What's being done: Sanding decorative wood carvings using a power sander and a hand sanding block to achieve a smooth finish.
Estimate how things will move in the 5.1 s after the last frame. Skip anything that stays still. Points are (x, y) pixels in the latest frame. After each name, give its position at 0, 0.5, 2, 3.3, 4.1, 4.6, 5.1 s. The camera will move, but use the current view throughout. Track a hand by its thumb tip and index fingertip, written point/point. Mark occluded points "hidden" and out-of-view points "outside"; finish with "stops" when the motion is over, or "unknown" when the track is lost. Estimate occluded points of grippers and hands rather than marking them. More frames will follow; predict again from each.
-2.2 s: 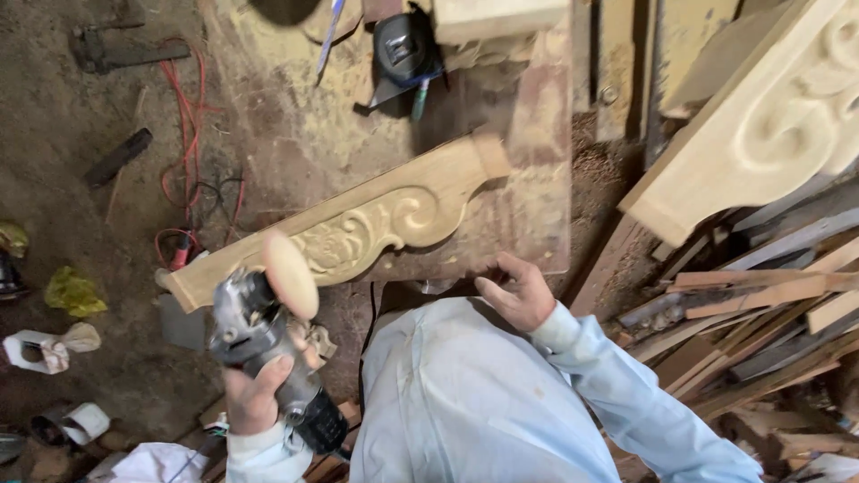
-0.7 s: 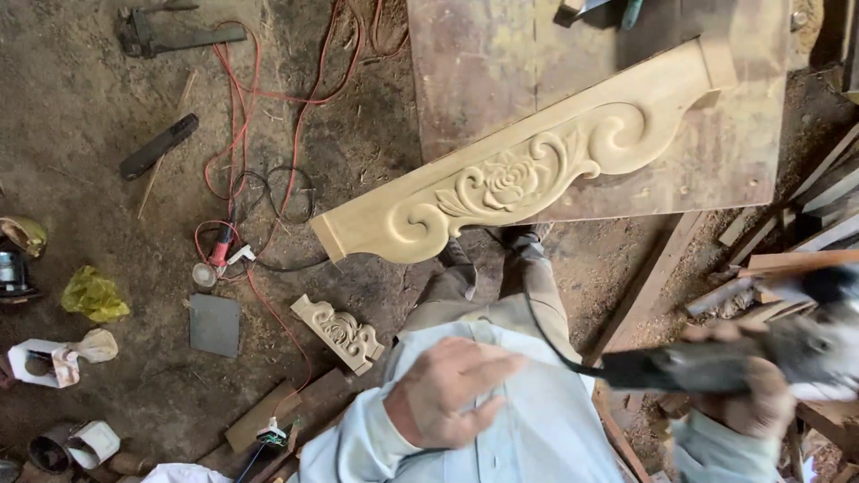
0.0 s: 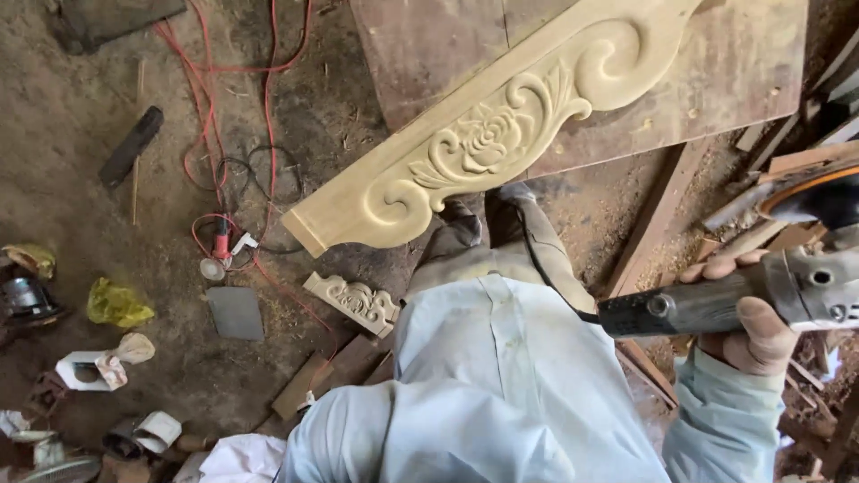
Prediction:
power sander with orange disc: (752, 295) (733, 305) (753, 283) (456, 261) (365, 63) (446, 4) outside
right hand: (745, 305)/(746, 262) (798, 309)/(779, 251) (776, 304)/(745, 243) (456, 338)/(439, 268) (618, 116)/outside (671, 11)/outside (668, 73)/(742, 6)

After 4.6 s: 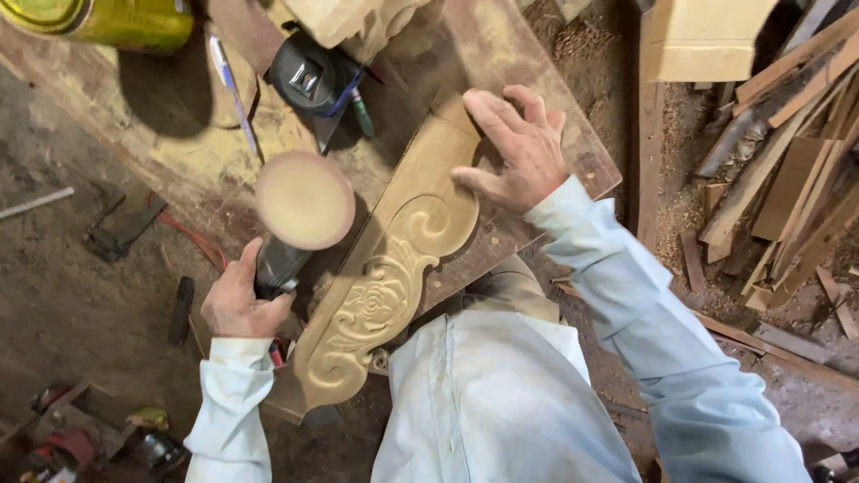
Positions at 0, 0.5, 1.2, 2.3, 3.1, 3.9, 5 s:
power sander with orange disc: (295, 231) (310, 208) (294, 230) stops
long wooden panel with carved rose: (378, 288) (375, 290) (388, 302) (418, 276) (432, 238) (523, 148) (410, 257)
blue-white hand sanding block: hidden hidden hidden hidden hidden outside (422, 351)
left hand: (285, 283)/(260, 242) (298, 275)/(256, 228) (285, 374)/(246, 360) (301, 361)/(267, 335) (318, 325)/(283, 307) outside (365, 302)/(369, 282)
right hand: (454, 177)/(470, 99) (484, 211)/(504, 157) (477, 286)/(456, 185) (507, 239)/(482, 169) (424, 286)/(386, 276) (403, 208)/(401, 202) (413, 361)/(407, 356)

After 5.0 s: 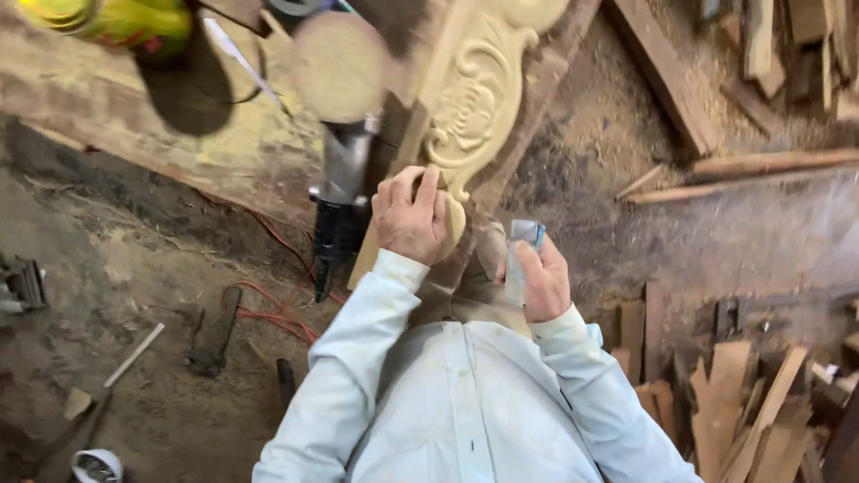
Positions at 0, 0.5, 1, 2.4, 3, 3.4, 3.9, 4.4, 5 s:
power sander with orange disc: (344, 154) (344, 154) (344, 154) (344, 154) (327, 138) (432, 285) (653, 337) (615, 279) (600, 245)
long wooden panel with carved rose: (463, 107) (485, 119) (485, 98) (479, 103) (482, 109) (482, 109) (482, 109) (482, 105) (474, 101)
blue-white hand sanding block: (523, 255) (524, 272) (522, 261) (520, 276) (390, 153) (388, 143) stops
left hand: (443, 192)/(437, 169) (483, 194)/(468, 155) (478, 134)/(453, 94) (477, 139)/(465, 96) (348, 208)/(300, 149) (450, 325)/(439, 285) (550, 366)/(535, 323) (473, 170)/(454, 137) (471, 156)/(441, 125)
right hand: (520, 244)/(510, 246) (541, 249)/(536, 251) (538, 233)/(532, 233) (528, 254)/(534, 235) (415, 180)/(426, 142) (427, 312)/(415, 287) (663, 328)/(636, 312) (599, 289)/(591, 263) (593, 257)/(578, 249)

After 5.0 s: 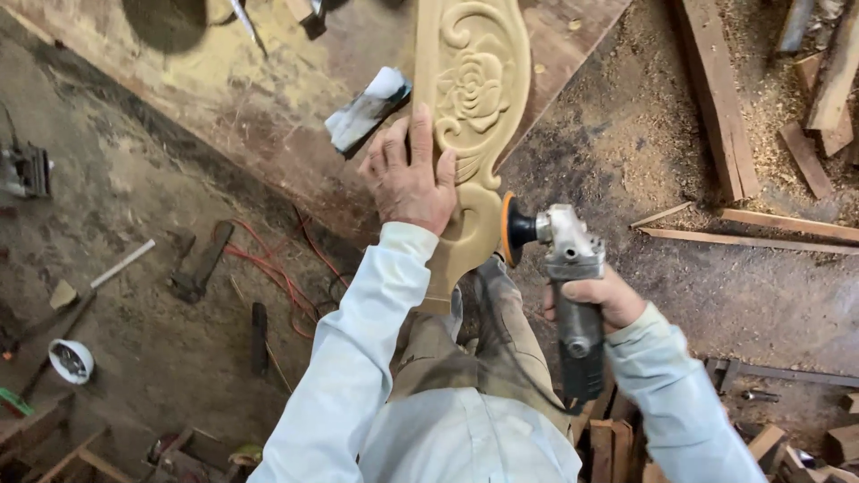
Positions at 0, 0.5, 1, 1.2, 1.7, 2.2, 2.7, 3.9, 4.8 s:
power sander with orange disc: (573, 282) (532, 308) (494, 326) (508, 323) (571, 262) (564, 268) (522, 313) (538, 308) (519, 320)
right hand: (563, 292)/(551, 278) (518, 325)/(515, 303) (471, 338)/(481, 317) (479, 339)/(485, 320) (556, 306)/(549, 290) (543, 311)/(543, 285) (484, 353)/(495, 318) (501, 344)/(511, 302) (510, 335)/(502, 304)

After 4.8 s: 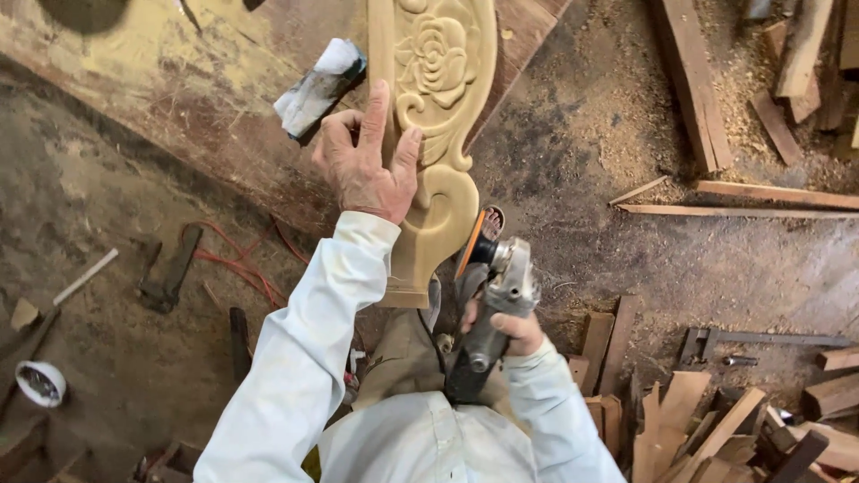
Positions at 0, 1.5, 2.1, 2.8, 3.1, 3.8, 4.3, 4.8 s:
power sander with orange disc: (499, 303) (535, 268) (626, 270) (615, 245) (549, 205) (637, 129) (654, 104) (672, 66)
long wooden panel with carved rose: (429, 59) (431, 52) (427, 63) (421, 143) (427, 121) (428, 99) stops
left hand: (417, 128)/(377, 86) (422, 132)/(387, 88) (475, 156)/(393, 90) (466, 101)/(448, 47) (472, 61)/(442, 3) (484, 56)/outside (489, 55)/outside (488, 52)/outside
right hand: (492, 319)/(482, 287) (507, 301)/(521, 285) (602, 283)/(599, 270) (586, 248)/(591, 233) (521, 218)/(532, 191) (594, 168)/(603, 149) (626, 151)/(640, 133) (629, 107)/(644, 88)

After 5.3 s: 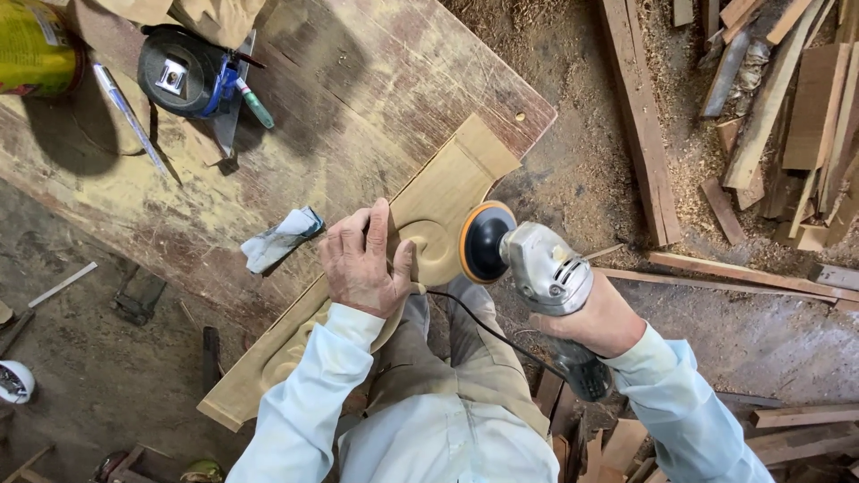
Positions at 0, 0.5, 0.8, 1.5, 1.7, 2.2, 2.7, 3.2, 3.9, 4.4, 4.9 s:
power sander with orange disc: (548, 279) (525, 316) (486, 350) (553, 287) (545, 290) (486, 338) (522, 312) (536, 291) (542, 278) (509, 321) (543, 404)
long wooden panel with carved rose: (357, 279) (355, 275) (353, 274) (358, 275) (359, 274) (355, 278) (355, 279) (358, 279) (359, 279) (357, 278) (345, 301)
left hand: (411, 243)/(385, 200) (409, 245)/(381, 201) (399, 248)/(379, 206) (403, 242)/(383, 200) (403, 241)/(383, 200) (399, 248)/(380, 207) (401, 246)/(381, 205) (400, 244)/(380, 203) (402, 241)/(383, 201) (400, 243)/(382, 204) (425, 360)/(427, 315)
right hand: (522, 311)/(534, 296) (490, 352)/(503, 329) (463, 378)/(464, 360) (532, 318)/(528, 300) (528, 325)/(524, 304) (451, 362)/(467, 341) (487, 336)/(507, 306) (496, 321)/(515, 296) (512, 319)/(532, 300) (473, 345)/(497, 318) (536, 391)/(528, 368)

